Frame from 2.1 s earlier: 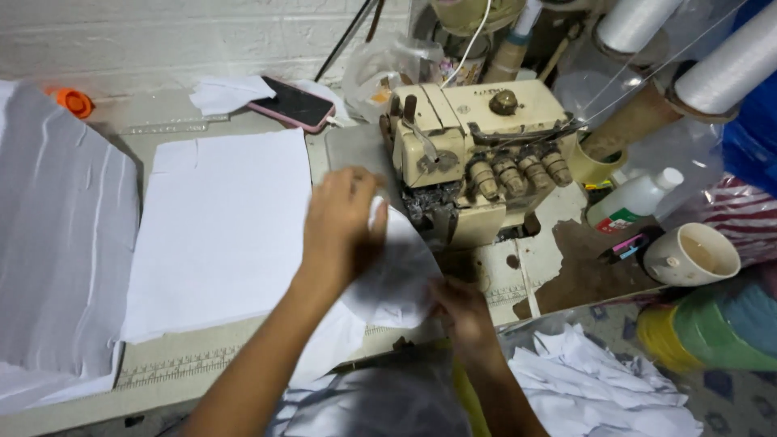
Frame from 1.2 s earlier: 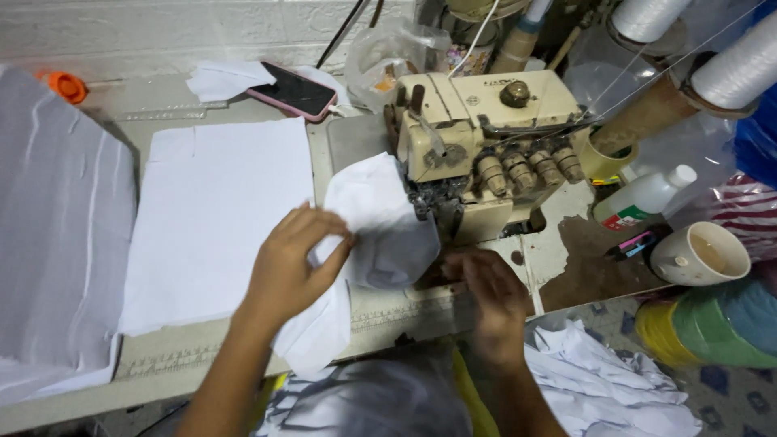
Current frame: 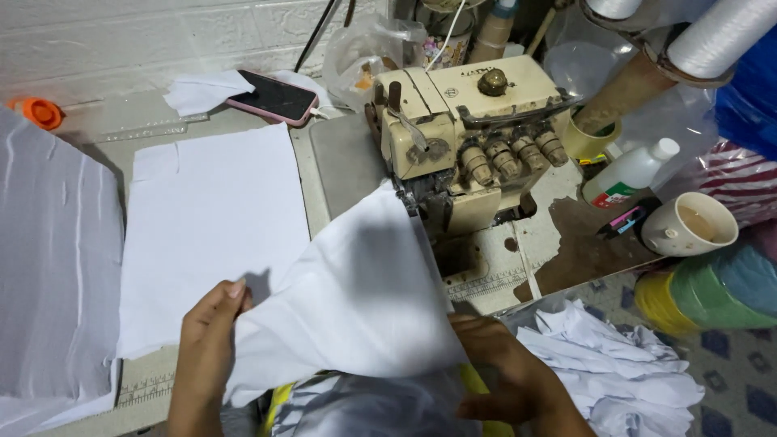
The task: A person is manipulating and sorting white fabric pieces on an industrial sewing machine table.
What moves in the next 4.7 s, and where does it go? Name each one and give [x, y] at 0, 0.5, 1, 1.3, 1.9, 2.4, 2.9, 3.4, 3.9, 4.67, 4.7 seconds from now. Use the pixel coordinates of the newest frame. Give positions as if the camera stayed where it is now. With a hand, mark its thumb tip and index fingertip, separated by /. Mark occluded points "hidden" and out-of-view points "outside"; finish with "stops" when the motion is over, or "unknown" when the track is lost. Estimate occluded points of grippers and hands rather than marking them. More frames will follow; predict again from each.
white fabric piece: [354, 303] [365, 295] [378, 299] [375, 300] [335, 264] [394, 318] [362, 420] stops
left hand: [238, 283]/[241, 317] [282, 296]/[312, 296] [333, 358]/[347, 347] [334, 353]/[342, 344] [316, 330]/[311, 337] [342, 380]/[356, 362] [301, 321]/[295, 295] [295, 311]/[298, 296] [292, 298]/[295, 295] [227, 251]/[236, 252] [227, 252]/[237, 252]
right hand: [456, 411]/[421, 362] [435, 398]/[423, 360] [440, 396]/[444, 370] [452, 407]/[449, 385] [358, 278]/[347, 249] [439, 288]/[426, 272] [414, 366]/[407, 348] [389, 334]/[384, 333] [324, 320]/[315, 308] [262, 266]/[248, 239] [262, 263]/[243, 228]

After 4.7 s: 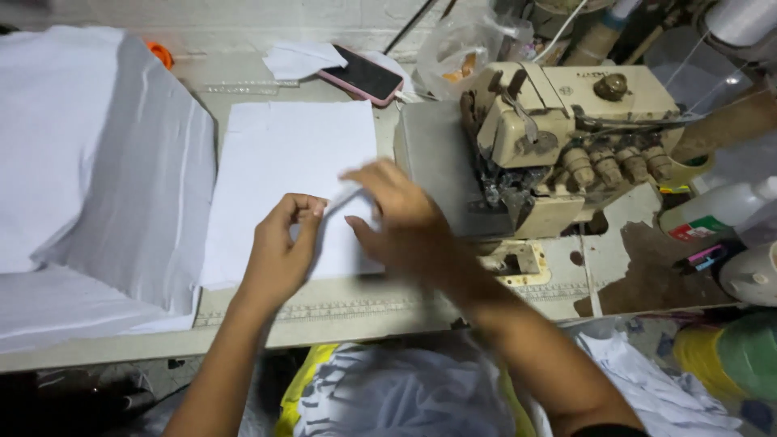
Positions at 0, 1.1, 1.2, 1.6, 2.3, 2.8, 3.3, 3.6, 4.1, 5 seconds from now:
white fabric piece: [291, 191] [387, 304] [407, 310] [391, 309] [396, 300] [391, 309] [423, 324] [441, 324] [450, 317] [436, 297]
left hand: [317, 206]/[324, 209] [241, 302]/[250, 276] [294, 255]/[304, 239] [469, 252]/[483, 218] [471, 246]/[485, 211] [465, 241]/[473, 207] [426, 287]/[397, 270] [435, 334]/[420, 349] [458, 359]/[458, 324] [432, 338]/[439, 348]
right hand: [349, 223]/[338, 186] [608, 229]/[619, 228] [537, 221]/[547, 223] [487, 222]/[509, 209] [507, 250]/[511, 231] [488, 277]/[491, 260] [480, 339]/[479, 347] [483, 346]/[485, 357] [493, 334]/[494, 338] [492, 266]/[476, 254]

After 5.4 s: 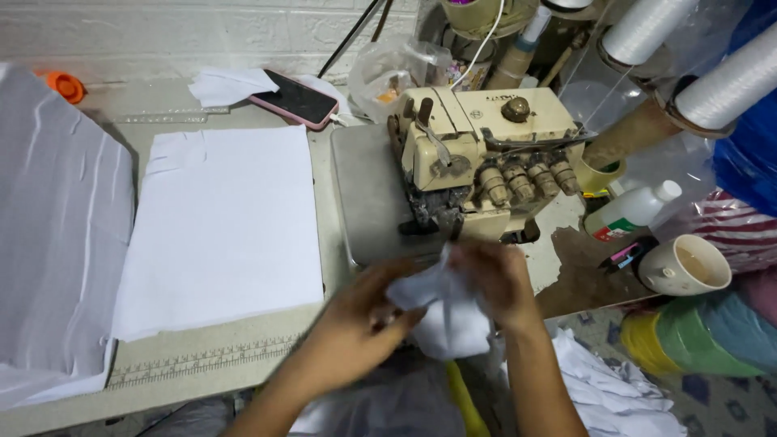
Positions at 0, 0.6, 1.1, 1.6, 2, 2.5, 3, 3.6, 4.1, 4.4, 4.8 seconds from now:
white fabric piece: [443, 310] [381, 375] [358, 369] [341, 341] [348, 335] [370, 329] [398, 339] [373, 241] [405, 324] [439, 303] [412, 342]
left hand: [419, 314]/[416, 268] [358, 300]/[366, 296] [254, 302]/[255, 299] [404, 283]/[410, 249] [410, 245]/[406, 214] [383, 289]/[333, 240] [373, 374]/[392, 355] [384, 282]/[398, 249] [405, 378]/[415, 347] [413, 337]/[414, 300] [371, 364]/[346, 382]
right hand: [466, 255]/[453, 260] [451, 323]/[428, 325] [415, 344]/[417, 331] [416, 257]/[415, 263] [419, 276]/[417, 277] [430, 351]/[430, 361] [441, 363]/[448, 377] [435, 236]/[435, 236] [440, 267]/[430, 269] [449, 238]/[444, 251] [489, 264]/[475, 253]

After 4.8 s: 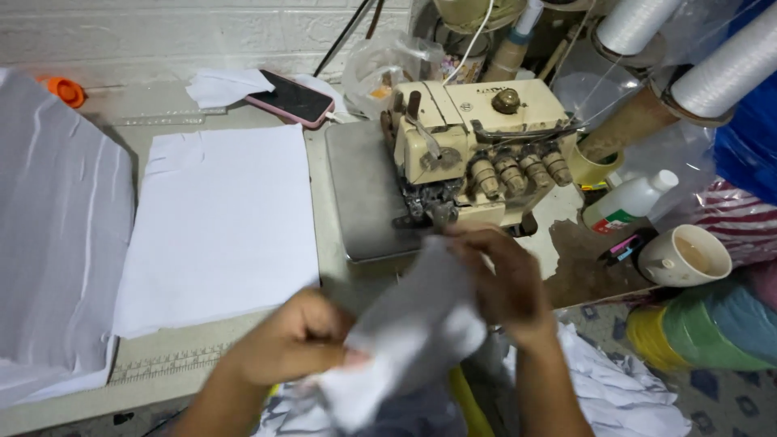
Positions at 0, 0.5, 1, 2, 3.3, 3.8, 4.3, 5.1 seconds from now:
white fabric piece: [407, 334] [387, 316] [393, 327] [346, 275] [352, 257] [368, 289] [374, 305] [369, 303]
left hand: [364, 355]/[340, 373] [374, 287]/[360, 331] [389, 335]/[385, 330] [379, 244]/[377, 215] [408, 238]/[409, 169] [368, 316]/[369, 283] [325, 260]/[336, 267] [333, 316]/[358, 315]
right hand: [483, 256]/[469, 245] [411, 314]/[412, 296] [426, 322]/[426, 299] [422, 287]/[431, 224] [431, 270]/[442, 265] [472, 347]/[437, 349] outside/[430, 419] [427, 350]/[427, 324]

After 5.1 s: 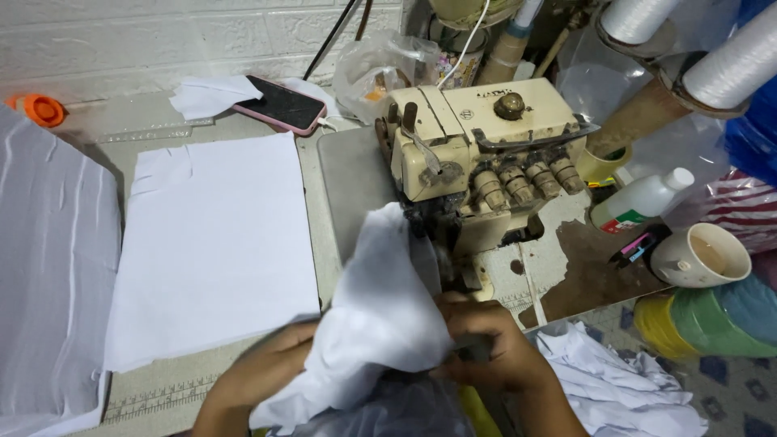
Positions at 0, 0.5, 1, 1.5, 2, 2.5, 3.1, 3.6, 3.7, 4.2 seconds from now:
white fabric piece: [370, 322] [375, 311] [369, 302] [319, 279] [375, 363] outside stops
left hand: [334, 339]/[360, 334] [331, 359]/[351, 325] [300, 345]/[308, 328] [295, 345]/[312, 309] [334, 433]/[341, 405] [297, 327]/[300, 319] [292, 313]/[294, 311] [286, 302]/[291, 306] [287, 304]/[292, 307] [273, 293]/[283, 295]
right hand: [434, 378]/[432, 348] [456, 407]/[467, 366] [448, 385]/[458, 389] [350, 294]/[342, 269] [437, 332]/[427, 316] outside/[424, 419] [386, 379]/[382, 369] [313, 333]/[313, 326] [309, 327]/[303, 324] [307, 315]/[296, 310]

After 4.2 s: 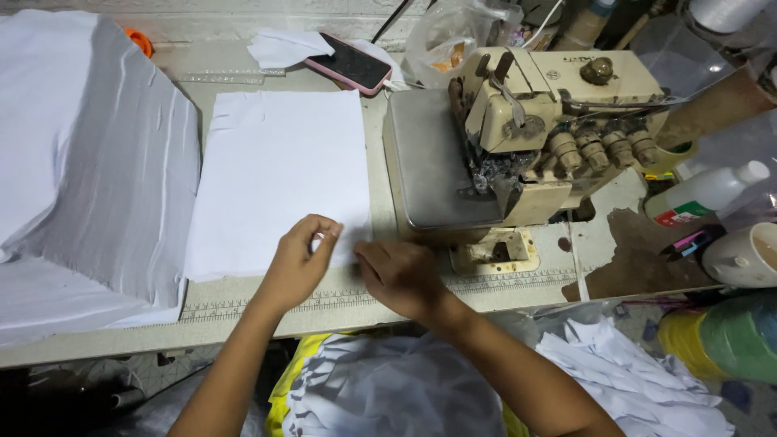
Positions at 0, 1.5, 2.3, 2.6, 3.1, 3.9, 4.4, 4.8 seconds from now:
white fabric piece: [282, 182] [272, 80] [393, 305] [393, 303] [395, 295] [419, 308] [440, 309] [440, 256]
left hand: [334, 230]/[341, 235] [129, 139]/[117, 103] [422, 233]/[427, 201] [458, 233]/[465, 195] [464, 216]/[466, 178] [414, 287]/[395, 293] [420, 349]/[421, 327] [434, 318]/[445, 273]
right hand: [362, 255]/[353, 248] [448, 69]/[450, 54] [484, 210]/[493, 199] [505, 217]/[501, 206] [483, 270]/[491, 243] [476, 323]/[474, 327] [493, 351]/[499, 347] [500, 273]/[503, 274]

